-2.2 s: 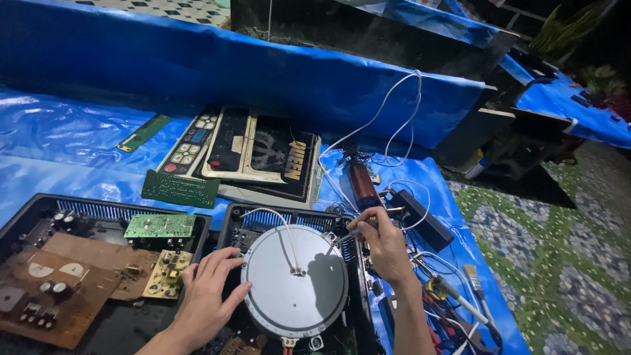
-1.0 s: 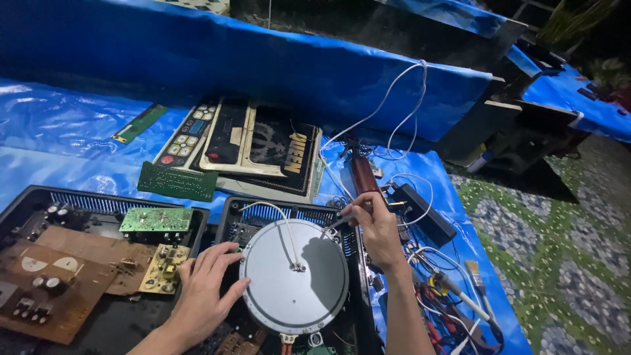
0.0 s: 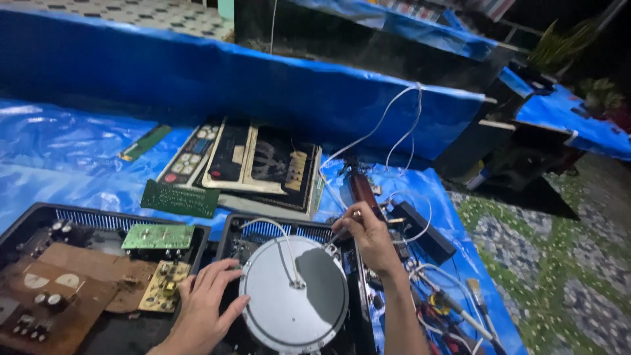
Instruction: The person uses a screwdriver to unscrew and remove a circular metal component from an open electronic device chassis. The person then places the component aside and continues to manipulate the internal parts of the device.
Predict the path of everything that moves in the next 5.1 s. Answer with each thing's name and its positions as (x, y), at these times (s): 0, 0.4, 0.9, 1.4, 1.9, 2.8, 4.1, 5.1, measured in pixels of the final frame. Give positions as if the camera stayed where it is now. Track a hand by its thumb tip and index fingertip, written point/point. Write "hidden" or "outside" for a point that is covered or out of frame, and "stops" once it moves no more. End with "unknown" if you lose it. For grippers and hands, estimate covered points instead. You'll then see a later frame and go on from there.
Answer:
thin metal screwdriver: (339, 233) (338, 232) (335, 234) (356, 242) (351, 243) (348, 241) (346, 306) (346, 344)
left hand: (245, 301)/(240, 275) (245, 299)/(241, 276) (245, 300)/(241, 275) (244, 300)/(240, 275) (245, 299)/(241, 275) (245, 299)/(241, 274) (245, 303)/(238, 271) outside
right hand: (345, 220)/(342, 221) (343, 219)/(342, 220) (341, 216)/(340, 218) (362, 230)/(361, 228) (357, 231)/(356, 228) (354, 228)/(350, 226) (361, 287)/(356, 275) (351, 318)/(347, 303)

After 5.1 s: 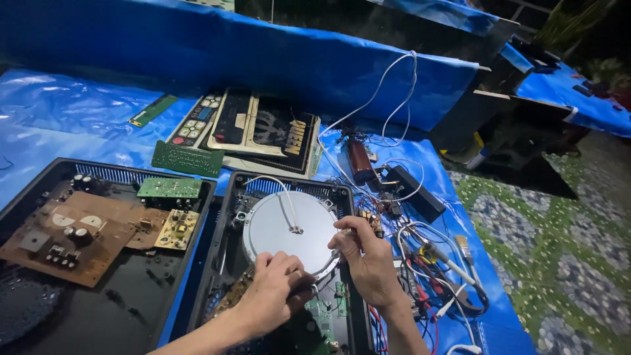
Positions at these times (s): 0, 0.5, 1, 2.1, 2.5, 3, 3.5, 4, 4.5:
left hand: (308, 295)/(311, 286) (305, 294)/(305, 290) (301, 295)/(298, 296) (302, 294)/(295, 294) (303, 292)/(296, 292) (301, 290)/(298, 290) (296, 286)/(299, 269) stops
right hand: (337, 237)/(334, 227) (324, 244)/(324, 230) (327, 246)/(328, 233) (326, 253)/(326, 248) (325, 254)/(329, 248) (329, 249)/(322, 247) (320, 254)/(326, 249) (328, 251)/(323, 234) (321, 253)/(321, 239)

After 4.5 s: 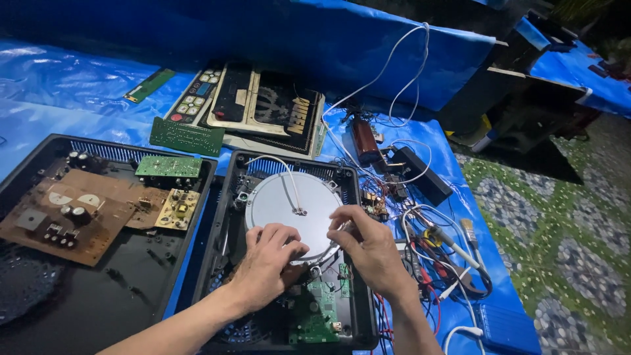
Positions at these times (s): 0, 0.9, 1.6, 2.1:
right hand: (329, 237)/(330, 222) (350, 236)/(342, 238) (337, 237)/(339, 237) (345, 234)/(345, 235)

